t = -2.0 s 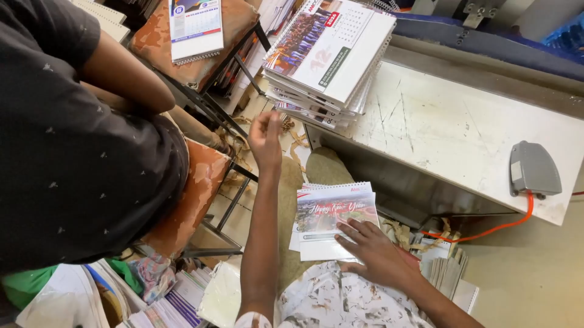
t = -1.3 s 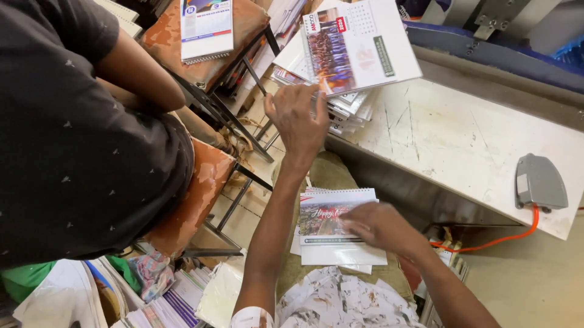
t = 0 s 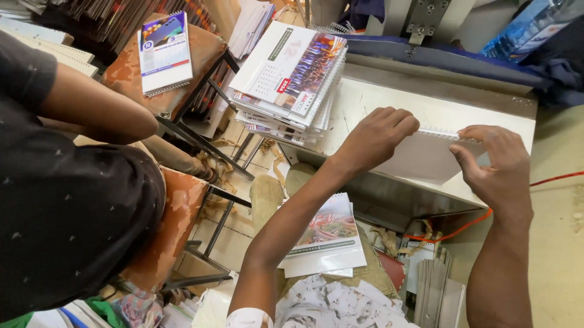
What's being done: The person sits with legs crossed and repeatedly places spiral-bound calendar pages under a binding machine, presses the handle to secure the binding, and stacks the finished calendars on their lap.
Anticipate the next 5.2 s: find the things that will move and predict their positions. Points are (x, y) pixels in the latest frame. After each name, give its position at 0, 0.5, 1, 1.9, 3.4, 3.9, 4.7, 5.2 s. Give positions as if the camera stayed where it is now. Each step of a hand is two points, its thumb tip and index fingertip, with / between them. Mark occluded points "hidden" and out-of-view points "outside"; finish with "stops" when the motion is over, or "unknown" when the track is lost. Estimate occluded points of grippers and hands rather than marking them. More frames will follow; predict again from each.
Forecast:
spiral-bound desk calendar: (427, 155) (420, 170) (430, 143) (389, 106) (395, 100) stops
left hand: (390, 127)/(409, 131) (387, 147)/(393, 147) (388, 131)/(399, 134) (394, 112)/(395, 100) (397, 85)/(387, 69) (396, 81)/(384, 62) stops
right hand: (452, 146)/(464, 137) (449, 153)/(449, 160) (463, 139)/(461, 143) (415, 78)/(416, 84) (404, 88)/(415, 75) stops

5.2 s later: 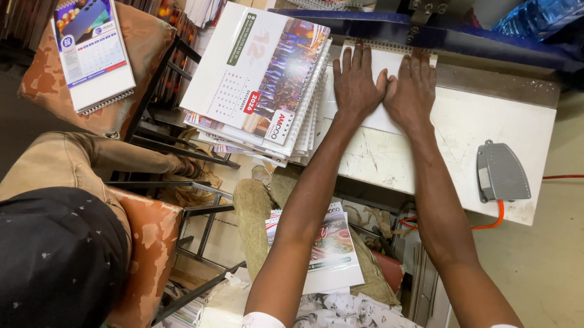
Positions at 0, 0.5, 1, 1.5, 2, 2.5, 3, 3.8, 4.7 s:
spiral-bound desk calendar: (383, 89) (382, 86) (375, 87) (378, 88) (381, 88) (378, 87) (450, 152) (304, 265) (315, 263)
spiral-bound desk calendar: (256, 75) (256, 75) (256, 75) (256, 75) (256, 75) (256, 75) (256, 75) (256, 75) (269, 110)
left hand: (386, 70)/(365, 45) (384, 67)/(366, 43) (371, 128)/(376, 101) (372, 128)/(374, 105) (372, 128)/(372, 106) (376, 128)/(375, 108) (390, 157)/(387, 149) (248, 222)/(250, 213) (280, 197)/(281, 201)
right hand: (392, 77)/(406, 57) (394, 70)/(408, 52) (392, 73)/(407, 53) (442, 136)/(466, 119) (468, 148)/(508, 138) (386, 165)/(397, 144) (470, 190)/(525, 169) (332, 272)/(341, 271) (324, 192)/(328, 173)

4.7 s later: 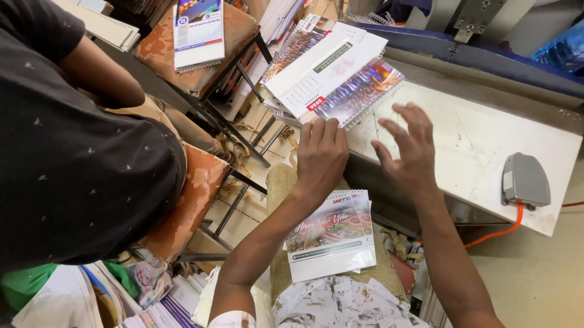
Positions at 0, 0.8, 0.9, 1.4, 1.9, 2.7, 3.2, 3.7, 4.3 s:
spiral-bound desk calendar: (336, 78) (474, 98) (494, 108) (418, 155) (422, 118) (426, 102) (423, 102) (425, 102) (420, 97)
left hand: (338, 131)/(337, 136) (436, 84)/(428, 99) (448, 90)/(448, 99) (400, 112)/(403, 107) (412, 96)/(417, 91) (428, 80)/(425, 66) (424, 78)/(422, 61) (424, 76)/(417, 59) (412, 128)/(419, 107)
right hand: (371, 139)/(380, 120) (505, 95)/(519, 121) (518, 107)/(545, 126) (450, 118)/(448, 115) (453, 83)/(450, 91) (431, 87)/(446, 74) (429, 85)/(443, 71) (432, 80)/(455, 69) (431, 82)/(453, 71)

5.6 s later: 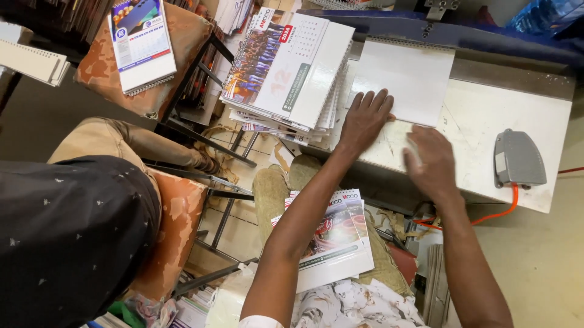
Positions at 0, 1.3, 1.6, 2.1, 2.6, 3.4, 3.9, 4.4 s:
spiral-bound desk calendar: (401, 82) (355, 260) (328, 249) (330, 252) (327, 251) (336, 255) stops
spiral-bound desk calendar: (287, 68) (287, 68) (287, 68) (287, 68) (282, 69) (287, 61) (290, 48) (457, 102)
left hand: (394, 115)/(390, 98) (316, 257)/(324, 255) (265, 193)/(264, 188) (314, 129)/(314, 114) (307, 131)/(310, 124) (216, 84)/(219, 87) (220, 46)/(202, 42) (432, 214)/(451, 216)
right hand: (404, 147)/(408, 136) (382, 234)/(383, 232) (354, 226)/(372, 235) (358, 228)/(366, 233) (353, 221)/(355, 218) (288, 174)/(285, 138) (292, 178)/(298, 126) (453, 153)/(467, 176)

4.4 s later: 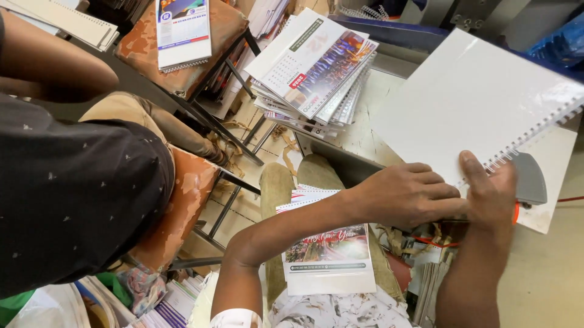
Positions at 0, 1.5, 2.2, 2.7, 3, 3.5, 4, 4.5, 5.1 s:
spiral-bound desk calendar: (474, 108) (413, 135) (415, 93) (420, 93) (422, 92) (421, 90) stops
left hand: (444, 199)/(461, 202) (395, 94)/(397, 90) (416, 84)/(417, 75) (423, 78)/(418, 58) (424, 78)/(417, 60) (416, 72)/(417, 56) (412, 69)/(407, 54) (402, 127)/(410, 103) (404, 122)/(409, 110)
right hand: (467, 152)/(478, 174) (443, 101)/(446, 100) (445, 59)/(443, 71) (433, 81)/(446, 66) (430, 82)/(442, 69) (430, 78)/(444, 65) (431, 80)/(445, 63) (429, 81)/(443, 64) (497, 147)/(523, 140)

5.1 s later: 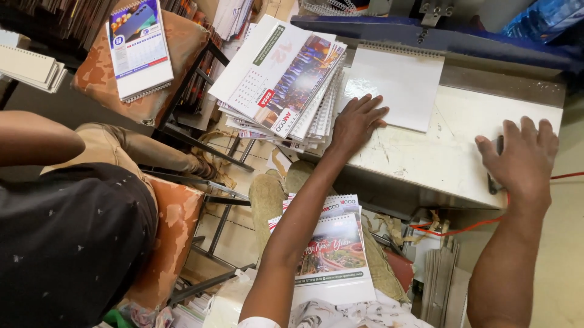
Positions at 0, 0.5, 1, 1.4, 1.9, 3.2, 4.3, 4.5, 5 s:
spiral-bound desk calendar: (392, 87) (392, 89) (391, 83) (483, 81) (385, 286) (317, 248) stops
spiral-bound desk calendar: (277, 76) (277, 76) (277, 76) (277, 76) (277, 76) (284, 109) (422, 129) (425, 128) (390, 129)
left hand: (384, 121)/(387, 108) (385, 122)/(385, 109) (385, 113)/(392, 101) (379, 81)/(379, 76) (351, 242)/(351, 250) (290, 163)/(297, 154) (391, 132)/(385, 133) (383, 128)/(392, 126) (367, 80)/(375, 78)
right hand: (481, 138)/(506, 127) (478, 139)/(501, 134) (416, 189)/(415, 188) (480, 197)/(484, 192) (396, 244)/(392, 242) (355, 216)/(365, 184) (448, 137)/(455, 133) (452, 132)/(457, 140) (418, 91)/(416, 96)

